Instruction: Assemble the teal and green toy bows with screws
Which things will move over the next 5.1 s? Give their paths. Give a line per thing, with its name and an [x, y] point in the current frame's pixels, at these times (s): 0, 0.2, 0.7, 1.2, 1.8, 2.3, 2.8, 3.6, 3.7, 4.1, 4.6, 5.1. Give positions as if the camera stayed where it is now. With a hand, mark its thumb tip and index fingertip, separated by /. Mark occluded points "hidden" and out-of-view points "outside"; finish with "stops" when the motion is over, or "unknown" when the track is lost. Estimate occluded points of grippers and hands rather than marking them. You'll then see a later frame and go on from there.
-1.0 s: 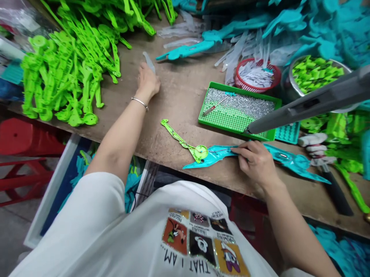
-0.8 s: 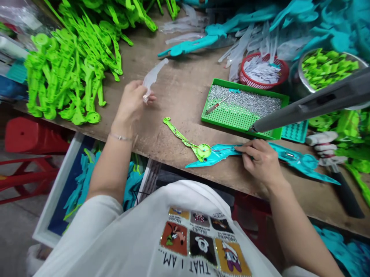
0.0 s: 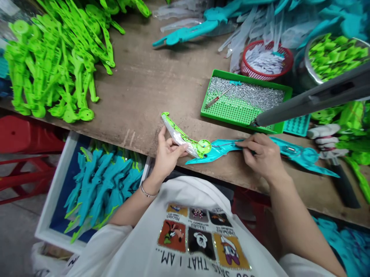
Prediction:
green bow limb cover: hidden hidden hidden hidden hidden hidden hidden [99, 63] [96, 65] [98, 77] stops
green limb piece with disc end: hidden hidden hidden hidden hidden hidden hidden [114, 43] [114, 43] [114, 43] [113, 39] [117, 78]
green limb piece with holes: hidden hidden hidden hidden hidden hidden hidden [126, 47] [126, 47] [126, 47] [128, 48] [128, 84]
left hand: [189, 144]/[167, 126] [190, 145]/[164, 125] [191, 145]/[164, 123] [189, 146]/[164, 124] [189, 145]/[168, 121] [151, 103]/[141, 90] [120, 76]/[116, 69] [115, 90]/[106, 82] [107, 89]/[98, 81] [90, 89]/[81, 87] [144, 69]/[136, 48] [128, 105]/[131, 97]

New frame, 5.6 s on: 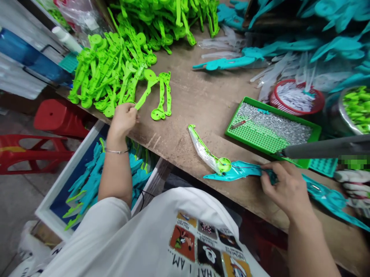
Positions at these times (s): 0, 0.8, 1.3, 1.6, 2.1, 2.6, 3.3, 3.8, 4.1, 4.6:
green bow limb cover: [146, 91] [211, 142] [197, 137] [198, 138] [198, 138] [198, 138] [201, 144] [203, 147] [203, 147] [214, 144]
left hand: [138, 109]/[142, 110] [208, 129]/[206, 125] [187, 121]/[191, 116] [192, 125]/[192, 118] [194, 127]/[193, 121] [194, 127]/[195, 125] [207, 126]/[211, 113] [206, 127]/[210, 115] [207, 127]/[210, 115] [211, 126]/[210, 116]
right hand: [264, 171]/[260, 170] [225, 162]/[218, 147] [205, 154]/[204, 144] [205, 153]/[203, 144] [199, 157]/[204, 139] [201, 159]/[205, 140] [197, 159]/[202, 139] [206, 143]/[208, 136] [206, 144]/[209, 141] [284, 153]/[344, 137]

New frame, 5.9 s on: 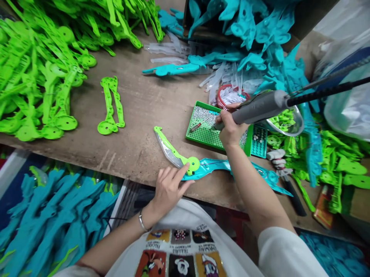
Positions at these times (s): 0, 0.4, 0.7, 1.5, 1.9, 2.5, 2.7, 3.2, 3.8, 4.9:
gray electric screwdriver: [256, 110] [273, 111] [261, 166] [250, 156] [250, 112] [250, 108] [264, 116] [218, 133] [255, 115] [239, 102]
left hand: [192, 180]/[189, 164] [194, 179]/[190, 163] [194, 180]/[191, 163] [193, 179]/[191, 164] [197, 181]/[189, 159] stops
right hand: [221, 109]/[229, 109] [229, 110]/[233, 110] [207, 163]/[214, 151] [200, 163]/[203, 151] [218, 109]/[222, 110] [216, 106]/[220, 107] [212, 116]/[216, 114] [174, 140]/[179, 134] [203, 121]/[207, 115] [184, 105]/[188, 102]

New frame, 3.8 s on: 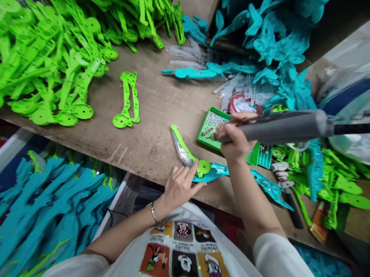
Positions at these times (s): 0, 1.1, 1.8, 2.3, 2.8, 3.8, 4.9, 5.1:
clear plastic blade insert: [180, 151] [180, 151] [180, 151] [180, 151] [180, 151] [162, 155] [159, 155] [158, 154]
green bow limb cover: [187, 149] [187, 149] [187, 149] [187, 149] [187, 149] [168, 152] [164, 153] [164, 151]
gray electric screwdriver: [275, 128] [261, 113] [199, 99] [203, 100] [257, 134] [293, 144] stops
teal bow body: [240, 172] [240, 172] [240, 172] [240, 172] [258, 183] [237, 188] [227, 183] [226, 182]
green bow limb base half: hidden hidden hidden hidden hidden hidden [334, 216] [346, 225]
left hand: [205, 183]/[197, 162] [207, 184]/[198, 161] [206, 183]/[198, 161] [206, 183]/[197, 161] [211, 184]/[214, 167] [187, 184]/[204, 168] [192, 178]/[199, 163] [190, 178]/[199, 163]
right hand: [225, 127]/[228, 122] [212, 110]/[214, 107] [168, 109]/[174, 107] [175, 103]/[179, 101] [222, 142]/[234, 129] [305, 206]/[301, 199] [337, 218]/[344, 206] [352, 225]/[362, 218]

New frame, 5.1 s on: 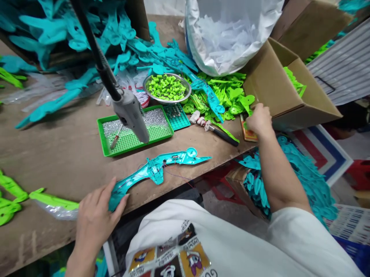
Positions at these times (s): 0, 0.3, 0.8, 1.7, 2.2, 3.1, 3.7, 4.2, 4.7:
clear plastic blade insert: [58, 212] [58, 213] [35, 222] [14, 228] stops
green bow limb cover: [64, 203] [64, 205] [40, 213] [24, 218] stops
teal bow body: [154, 169] [154, 170] [141, 179] [130, 184] [129, 185] [127, 186] stops
green bow limb base half: [249, 121] [252, 113] [195, 154] [185, 155] [184, 157] [181, 158] [181, 159] [183, 159] [184, 158]
thin red and blue wires: [177, 175] [177, 175] [177, 175] [177, 175] [177, 175] [163, 216] [171, 154] [161, 154] [161, 157]
left hand: [125, 193]/[117, 177] [124, 194]/[117, 176] [106, 205]/[104, 187] [93, 207]/[88, 194] [92, 207]/[85, 194] [88, 210]/[86, 193] [190, 189]/[186, 173] [191, 179]/[186, 164] [191, 178]/[186, 160]
right hand: [251, 118]/[253, 108] [253, 121]/[250, 107] [190, 159]/[190, 157] [185, 159]/[182, 159] [183, 164]/[182, 162] [203, 215]/[200, 222] [179, 157]/[179, 156] [182, 156]/[180, 156] [183, 156]/[180, 158]

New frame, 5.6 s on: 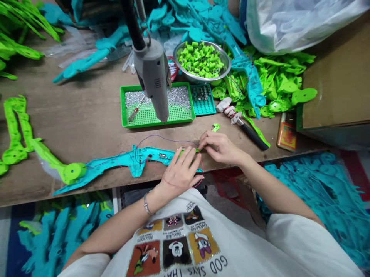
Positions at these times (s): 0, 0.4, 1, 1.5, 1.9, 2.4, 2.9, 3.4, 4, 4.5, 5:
green bow limb base half: [199, 148] [198, 149] [198, 148] [200, 147] [200, 146] [202, 144] [206, 140] stops
thin red and blue wires: [176, 142] [175, 134] [189, 142] [183, 148] [169, 146] [165, 147] stops
left hand: [202, 174]/[202, 156] [192, 228]/[205, 211] [181, 143]/[186, 137] [192, 175]/[193, 175] [200, 154]/[198, 149] [196, 156]/[199, 147] [199, 156]/[204, 147] stops
right hand: [207, 147]/[200, 151] [201, 143]/[198, 143] [201, 149]/[195, 143] [195, 147]/[192, 144] [204, 145]/[199, 139] [207, 144]/[203, 140] [213, 139]/[212, 137] [215, 135]/[210, 135] [213, 134]/[211, 135] [215, 136]/[211, 136] [214, 143]/[207, 141]

